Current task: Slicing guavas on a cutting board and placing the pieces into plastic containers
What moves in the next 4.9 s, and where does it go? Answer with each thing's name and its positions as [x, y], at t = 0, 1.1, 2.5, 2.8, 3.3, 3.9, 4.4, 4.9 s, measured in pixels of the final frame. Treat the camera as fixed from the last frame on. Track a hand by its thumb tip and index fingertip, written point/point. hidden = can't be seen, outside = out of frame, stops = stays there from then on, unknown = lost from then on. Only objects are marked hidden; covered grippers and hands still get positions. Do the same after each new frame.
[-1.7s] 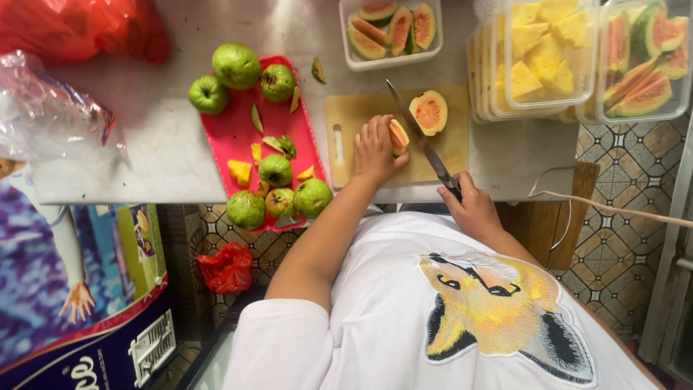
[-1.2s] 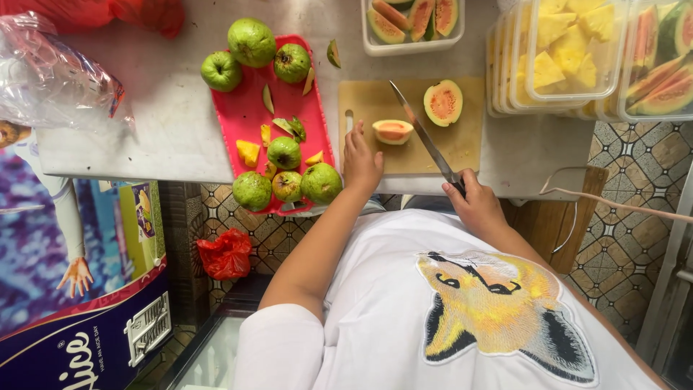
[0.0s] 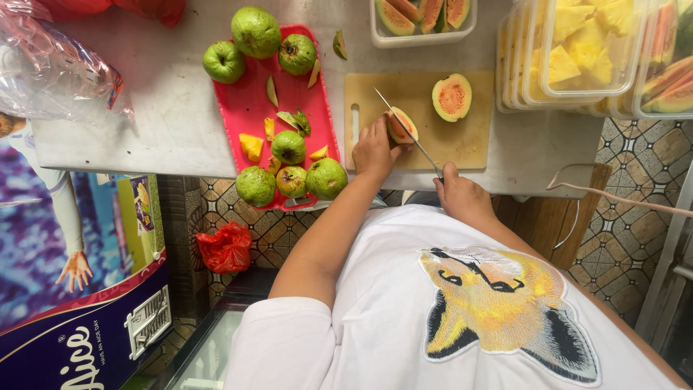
black-handled kitchen knife: [414, 139] [407, 114] [445, 146] [435, 136] [429, 137] [443, 128] stops
guava piece cut into wedges: [401, 126] [399, 127] [412, 133] [412, 123] outside [417, 5] stops
clear plastic container of guava wedges: [423, 14] [423, 14] [423, 14] [423, 14] [423, 14] [417, 9] [412, 12] [411, 3]
left hand: [401, 151]/[385, 120] [402, 149]/[384, 118] [411, 149]/[413, 111] [418, 138]/[413, 105] [445, 25]/outside outside outside outside
right hand: [435, 181]/[448, 182] [428, 158]/[442, 154] [465, 187]/[473, 188] [459, 170]/[467, 169] [449, 163]/[457, 158] [454, 47]/[454, 48] outside outside

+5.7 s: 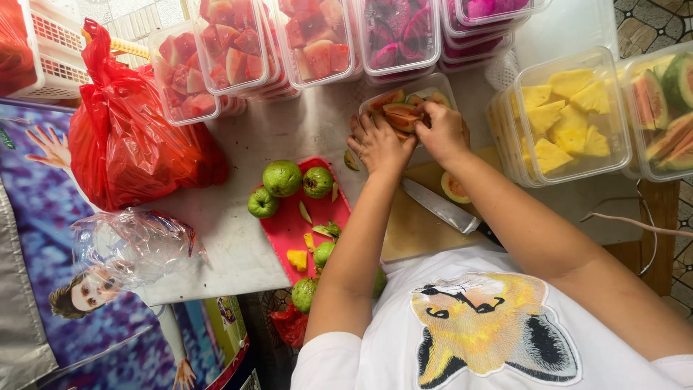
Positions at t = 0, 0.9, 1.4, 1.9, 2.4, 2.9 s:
left hand: [415, 143]/[379, 117] [399, 144]/[387, 107] [405, 124]/[386, 120] [394, 120]/[380, 108] [373, 144]/[364, 137] [364, 145]/[360, 139]
right hand: [419, 121]/[416, 113] [404, 116]/[414, 100] [435, 101]/[443, 90] [443, 100]/[445, 93] [433, 104]/[426, 99] outside

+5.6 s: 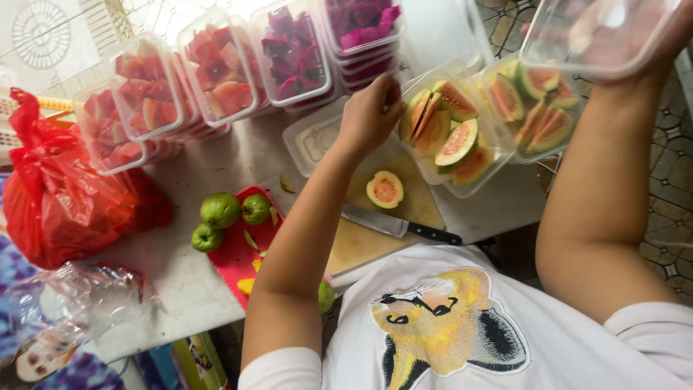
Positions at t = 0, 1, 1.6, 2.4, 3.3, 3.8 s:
clear plastic container of guava wedges: [453, 130] [456, 116] [460, 116] [458, 113] [455, 124] [450, 124]
left hand: [396, 106]/[390, 99] [419, 110]/[400, 88] [422, 112]/[405, 77] [426, 115]/[408, 81] [480, 177]/[417, 108] [475, 172]/[409, 94]

